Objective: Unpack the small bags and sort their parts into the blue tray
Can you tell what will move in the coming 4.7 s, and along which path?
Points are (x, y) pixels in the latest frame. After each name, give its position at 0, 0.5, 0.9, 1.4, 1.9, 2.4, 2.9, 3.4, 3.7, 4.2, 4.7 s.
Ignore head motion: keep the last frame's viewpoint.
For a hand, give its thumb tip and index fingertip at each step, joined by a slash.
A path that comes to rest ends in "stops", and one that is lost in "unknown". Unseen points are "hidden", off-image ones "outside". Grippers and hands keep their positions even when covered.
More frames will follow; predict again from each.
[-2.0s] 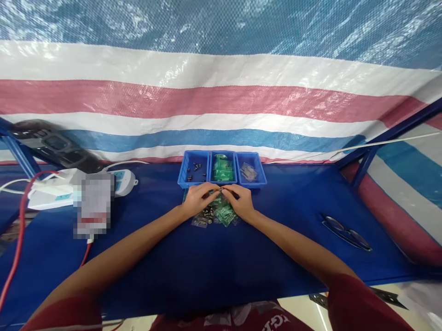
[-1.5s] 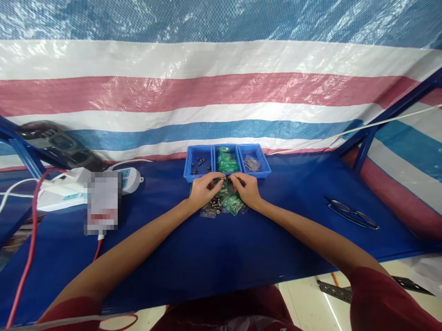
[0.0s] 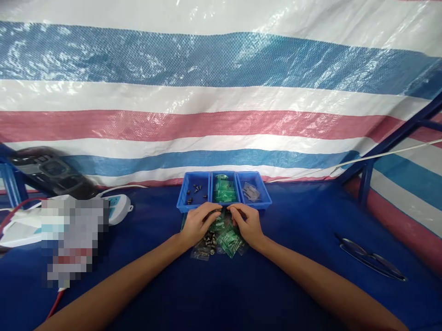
right hand: (233, 208)/(227, 210) (232, 208)/(226, 211) (232, 209)/(227, 211) (232, 210)/(227, 211) (234, 209)/(229, 209) (234, 212)/(229, 210) (231, 215)/(227, 209) stops

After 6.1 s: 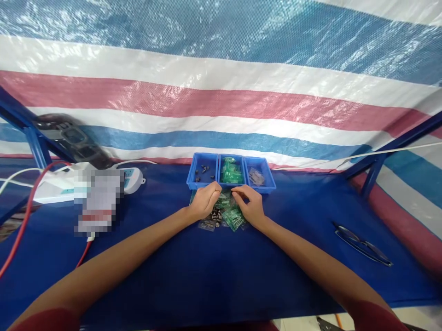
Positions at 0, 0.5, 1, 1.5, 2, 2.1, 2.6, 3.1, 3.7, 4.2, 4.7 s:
small black component: (222, 191) (224, 194) (224, 191) (222, 182) (208, 166) hidden hidden hidden hidden hidden hidden
left hand: (218, 193)/(220, 198) (223, 194)/(224, 191) (222, 193)/(223, 194) (220, 185)/(221, 181) (210, 168)/(211, 165) (210, 169)/(210, 167) (208, 171)/(210, 166) (225, 198)/(224, 192) (222, 208)/(223, 201) (223, 203)/(221, 204) unknown

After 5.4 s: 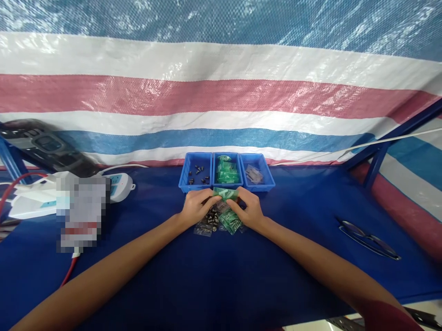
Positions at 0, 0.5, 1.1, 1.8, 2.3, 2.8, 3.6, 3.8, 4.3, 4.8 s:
right hand: (229, 201)/(236, 208) (231, 199)/(234, 207) (232, 199)/(234, 207) (230, 201)/(228, 203) (230, 200)/(232, 207) (229, 202)/(228, 205) (229, 201)/(229, 206) (231, 200)/(231, 204) (229, 203)/(231, 209) (230, 203)/(227, 205)

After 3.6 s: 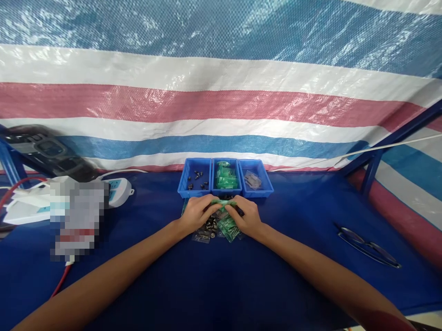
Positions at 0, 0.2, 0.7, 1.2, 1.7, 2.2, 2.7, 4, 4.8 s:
left hand: (220, 206)/(221, 204) (219, 206)/(223, 201) (217, 207)/(219, 208) (222, 211)/(223, 205) (222, 209)/(223, 204) (220, 207)/(214, 212) (221, 209)/(221, 204) (222, 211)/(223, 203) (222, 209)/(222, 209)

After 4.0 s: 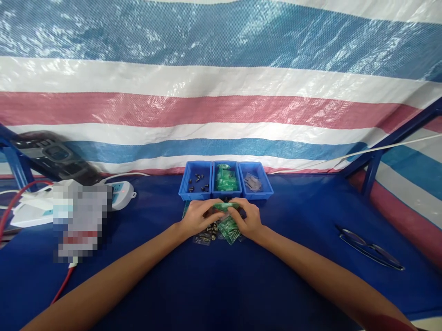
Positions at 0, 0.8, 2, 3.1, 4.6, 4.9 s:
green circuit board in small bag: (225, 206) (224, 204) (223, 211) (227, 184) stops
left hand: (222, 213)/(223, 205) (222, 211)/(222, 211) (216, 210)/(220, 208) (217, 202)/(216, 201) (219, 205)/(220, 204) (219, 205)/(220, 204)
right hand: (230, 209)/(227, 205) (232, 206)/(230, 208) (227, 213)/(223, 213) (235, 187)/(229, 182) (231, 197)/(225, 192) (233, 196)/(227, 192)

